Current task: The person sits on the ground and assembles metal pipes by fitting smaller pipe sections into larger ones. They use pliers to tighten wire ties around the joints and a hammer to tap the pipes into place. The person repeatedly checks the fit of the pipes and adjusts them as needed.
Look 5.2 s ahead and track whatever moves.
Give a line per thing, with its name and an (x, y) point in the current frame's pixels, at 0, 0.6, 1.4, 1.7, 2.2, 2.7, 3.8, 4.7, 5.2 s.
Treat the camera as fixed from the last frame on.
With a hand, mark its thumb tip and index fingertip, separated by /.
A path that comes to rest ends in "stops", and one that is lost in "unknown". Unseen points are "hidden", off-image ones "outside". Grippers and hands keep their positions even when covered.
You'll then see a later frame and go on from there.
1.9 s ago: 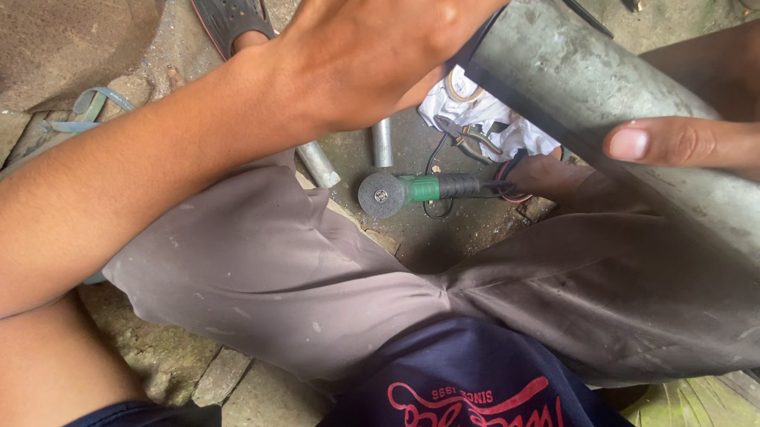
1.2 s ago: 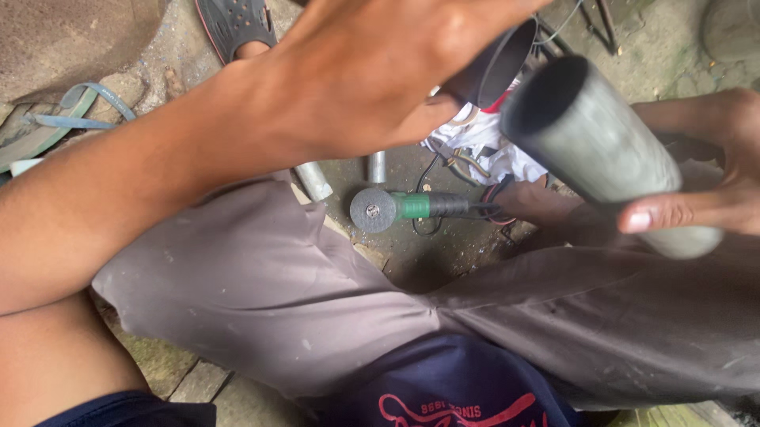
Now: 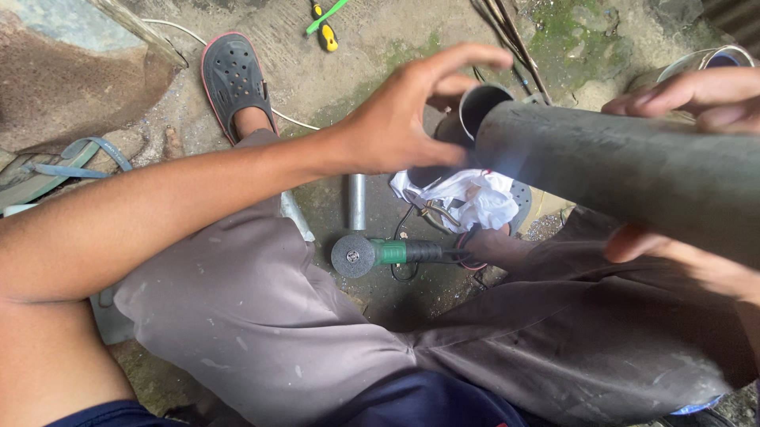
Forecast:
large galvanized steel pipe: (635, 170) (649, 100) (653, 98) (640, 113) (642, 94) (648, 83) (664, 53) (649, 56) (578, 107)
dark slit metal pipe with wire tie: (465, 126) (430, 219) (448, 180) (439, 184) (436, 179) (436, 174) (430, 175) (424, 185) (336, 195)
left hand: (478, 168)/(511, 70) (493, 221)/(516, 132) (503, 199)/(540, 93) (511, 200)/(544, 107) (522, 186)/(538, 127) (532, 170)/(546, 124) (521, 154)/(517, 132) (501, 193)/(504, 144) (357, 163)/(341, 148)
right hand: (624, 235)/(638, 131) (695, 121)/(688, 63) (733, 99)/(672, 75) (739, 91)/(674, 65) (748, 84)/(674, 58) (746, 75)/(667, 51) (738, 30)/(659, 31) (703, 24)/(638, 39) (586, 93)/(595, 60)

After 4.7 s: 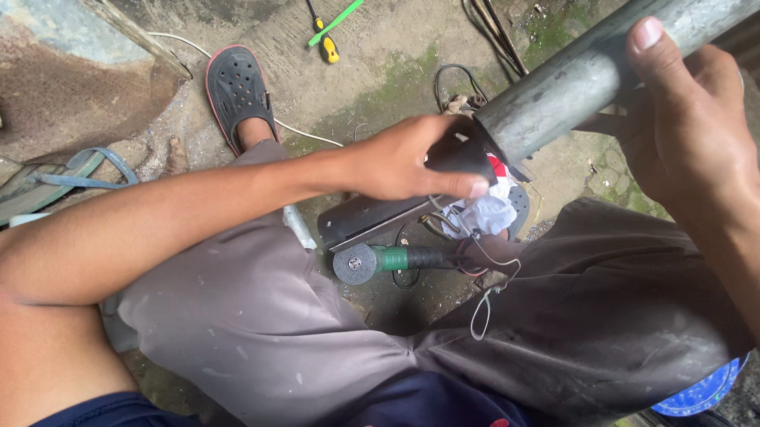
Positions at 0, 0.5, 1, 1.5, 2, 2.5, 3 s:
large galvanized steel pipe: (606, 63) (547, 112) (499, 114) (474, 80) (435, 49) (449, 51) (451, 54)
dark slit metal pipe with wire tie: (410, 190) (332, 206) (316, 216) stops
left hand: (481, 194)/(485, 149) (351, 175)/(335, 162) (307, 199)/(292, 187) (481, 27)/(473, 30) outside outside outside
right hand: (646, 32)/(597, 48) (551, 98)/(561, 68) (483, 146)/(508, 97) (451, 117)/(500, 59) (514, 123)/(530, 106) (509, 152)/(527, 102) (508, 141)/(533, 103)

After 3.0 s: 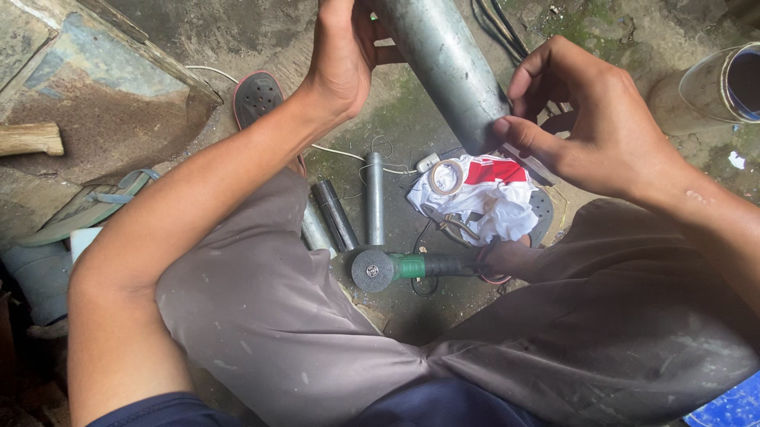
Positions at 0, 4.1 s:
right hand: (501, 133)/(523, 95) (494, 278)/(473, 235)

